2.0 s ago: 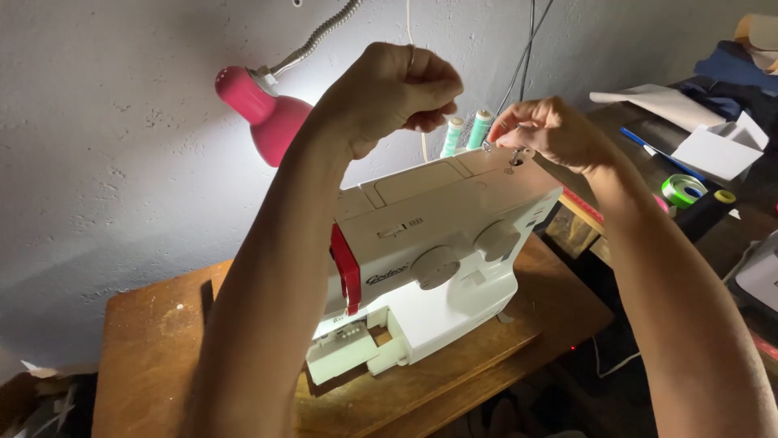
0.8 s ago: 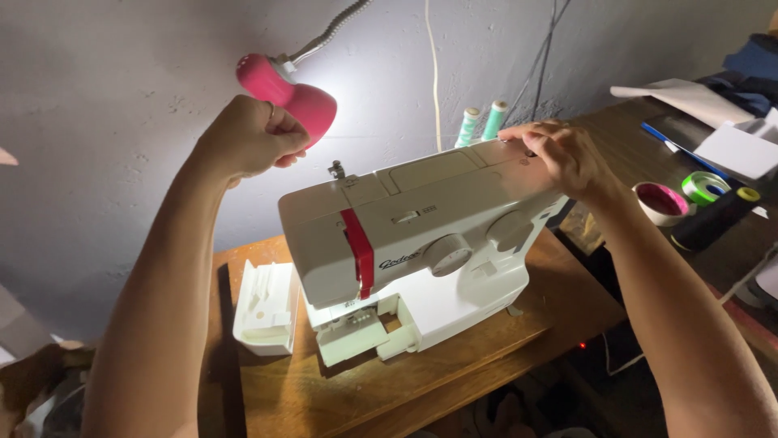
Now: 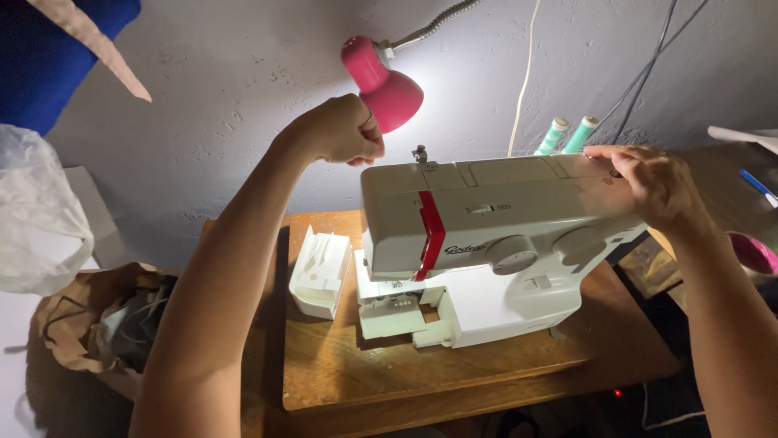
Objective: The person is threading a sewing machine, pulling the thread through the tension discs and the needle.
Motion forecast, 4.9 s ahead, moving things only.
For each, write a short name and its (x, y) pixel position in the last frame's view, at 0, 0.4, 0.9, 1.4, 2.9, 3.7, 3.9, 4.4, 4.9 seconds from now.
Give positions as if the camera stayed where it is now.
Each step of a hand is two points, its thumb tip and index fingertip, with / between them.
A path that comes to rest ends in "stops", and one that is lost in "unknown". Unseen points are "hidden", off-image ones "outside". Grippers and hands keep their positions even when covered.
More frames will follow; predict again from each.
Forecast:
thin mint-green sewing thread: (462, 155) (418, 144) (401, 137) (406, 159) (436, 301) (422, 316) (417, 316) (394, 304) (390, 320)
left hand: (373, 156)/(374, 163) (372, 147)/(373, 150) (347, 133)/(349, 133) (364, 152)/(373, 154) (442, 339)/(441, 342) (427, 343)/(425, 346) (418, 348)/(418, 349) (394, 347)/(393, 351) (395, 403)/(396, 405)
right hand: (615, 160)/(605, 153) (471, 153)/(457, 134) (442, 144)/(435, 142) (430, 152)/(426, 150) (513, 359)/(517, 347) (426, 310)/(421, 310) (417, 306)/(415, 310) (391, 297)/(388, 310) (377, 343)/(373, 348)

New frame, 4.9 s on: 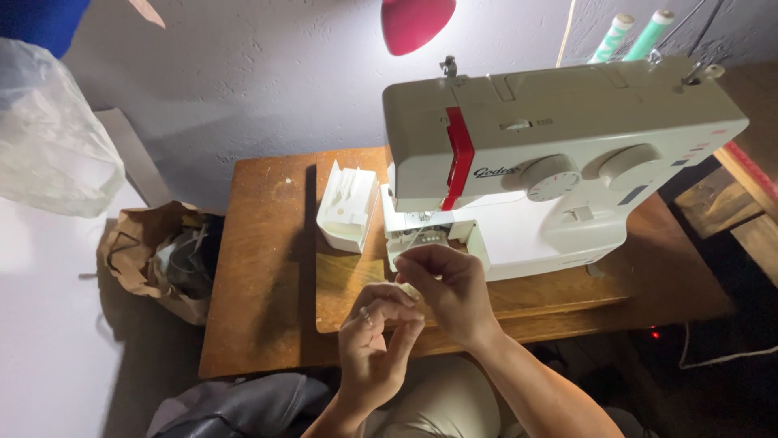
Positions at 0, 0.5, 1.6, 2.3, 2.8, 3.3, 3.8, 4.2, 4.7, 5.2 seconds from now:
thin mint-green sewing thread: (413, 241) (475, 193) (467, 26) (509, 319) (443, 292) (443, 287) (433, 278) (446, 270) (439, 260) (442, 238)
left hand: (418, 317)/(419, 320) (467, 215)/(458, 219) outside outside (443, 357)/(438, 365) (436, 332)/(433, 334) (422, 313)/(423, 314) (437, 316)/(439, 320) (424, 320)/(426, 327) (425, 322)/(427, 328)
right hand: (401, 265)/(398, 269) (720, 176)/(696, 195) (740, 88)/(705, 124) (720, 195)/(684, 204) (458, 342)/(447, 336) (437, 323)/(436, 323) (439, 301)/(437, 303) (438, 318)/(437, 321) (444, 299)/(442, 290) (432, 262)/(428, 259)

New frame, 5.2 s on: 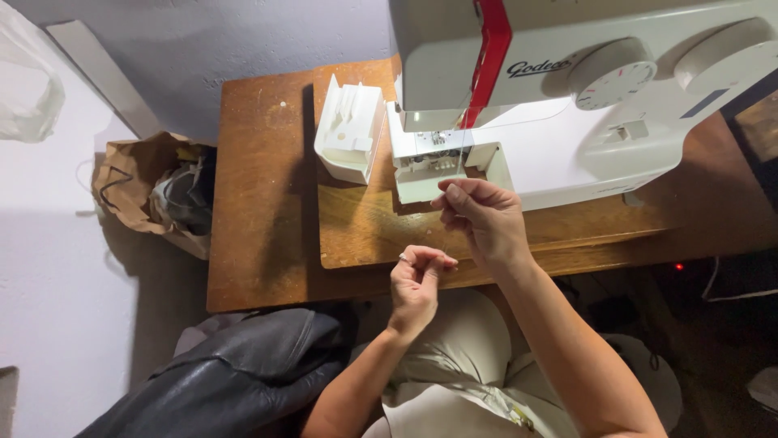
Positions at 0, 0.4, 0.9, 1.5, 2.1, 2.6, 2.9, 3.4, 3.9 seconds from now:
thin mint-green sewing thread: (461, 161) (458, 154) (449, 140) (458, 130) (444, 136) (452, 133) stops
left hand: (440, 254)/(442, 261) (431, 255)/(432, 257) (445, 149)/(438, 147) (437, 135)/(436, 131) (423, 140)/(421, 119) (421, 143)/(414, 120) (426, 141)/(413, 120) (433, 145)/(421, 122) (420, 143)/(413, 120)
right hand: (450, 188)/(444, 185) (450, 182)/(446, 180) (436, 158)/(437, 160) (469, 135)/(466, 142) (441, 153)/(439, 151) (467, 145)/(461, 153) (468, 144)/(467, 156) (475, 147)/(472, 163) (477, 143)/(476, 160)

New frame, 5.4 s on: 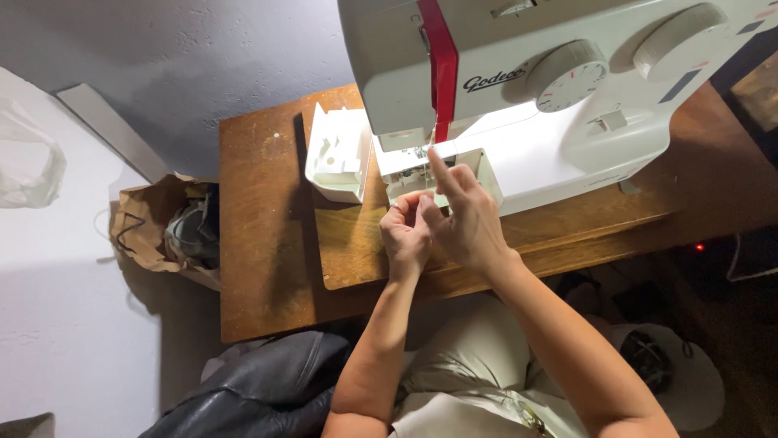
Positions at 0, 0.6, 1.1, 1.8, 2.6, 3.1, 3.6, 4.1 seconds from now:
thin mint-green sewing thread: (429, 170) (429, 184) (429, 183) (433, 207) (435, 215) stops
left hand: (425, 195)/(432, 194) (434, 220)/(436, 218) (434, 223)/(437, 220) (442, 260)/(441, 255) (439, 265)/(438, 258) (437, 266)/(436, 258) (430, 263)/(429, 257) (427, 263)/(427, 259)
right hand: (425, 200)/(430, 150) (569, 145)/(553, 136) (612, 132)/(594, 132) (434, 243)/(433, 240) (435, 248)/(432, 251) (429, 253)/(430, 245) (435, 246)/(432, 249) (440, 246)/(436, 249)

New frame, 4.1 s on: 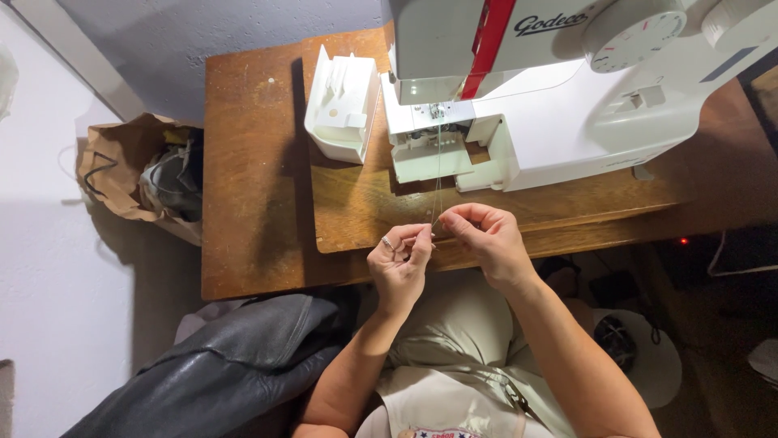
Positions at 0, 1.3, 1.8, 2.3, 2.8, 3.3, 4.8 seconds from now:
thin mint-green sewing thread: (439, 183) (428, 172) (421, 165) (425, 175) (417, 178) (438, 140) (447, 134)
left hand: (428, 229)/(427, 225) (425, 205)/(428, 201) (412, 221)/(412, 213) (419, 228)/(417, 223) (407, 222)/(405, 223) (422, 138)/(405, 129) (424, 104)/(411, 98)
right hand: (444, 212)/(439, 215) (521, 184)/(524, 191) (593, 166)/(602, 155) unknown

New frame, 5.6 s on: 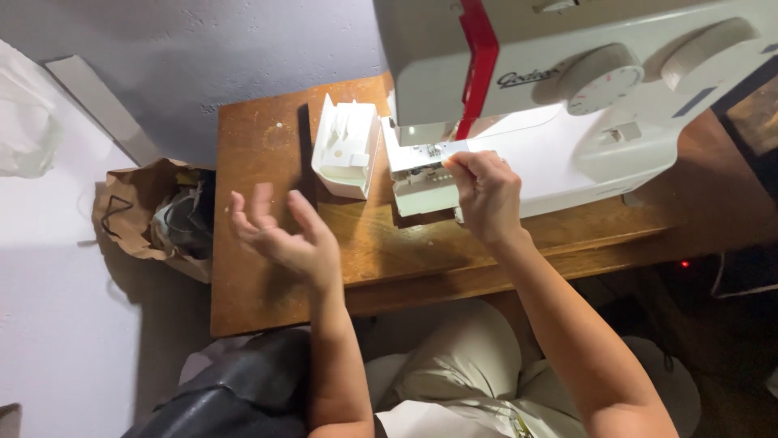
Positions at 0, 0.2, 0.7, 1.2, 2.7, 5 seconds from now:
thin mint-green sewing thread: (444, 153) (437, 165) (440, 167) (424, 165) (431, 154) (448, 165)
left hand: (294, 192)/(261, 187) (398, 189)/(387, 175) (444, 180)/(441, 179) (398, 148)/(397, 152) (413, 166)/(408, 160) (465, 197)/(468, 194)
right hand: (449, 161)/(450, 163) (446, 173)/(439, 174) (448, 180)/(440, 184) (448, 161)/(448, 161) (444, 160)/(446, 158) unknown

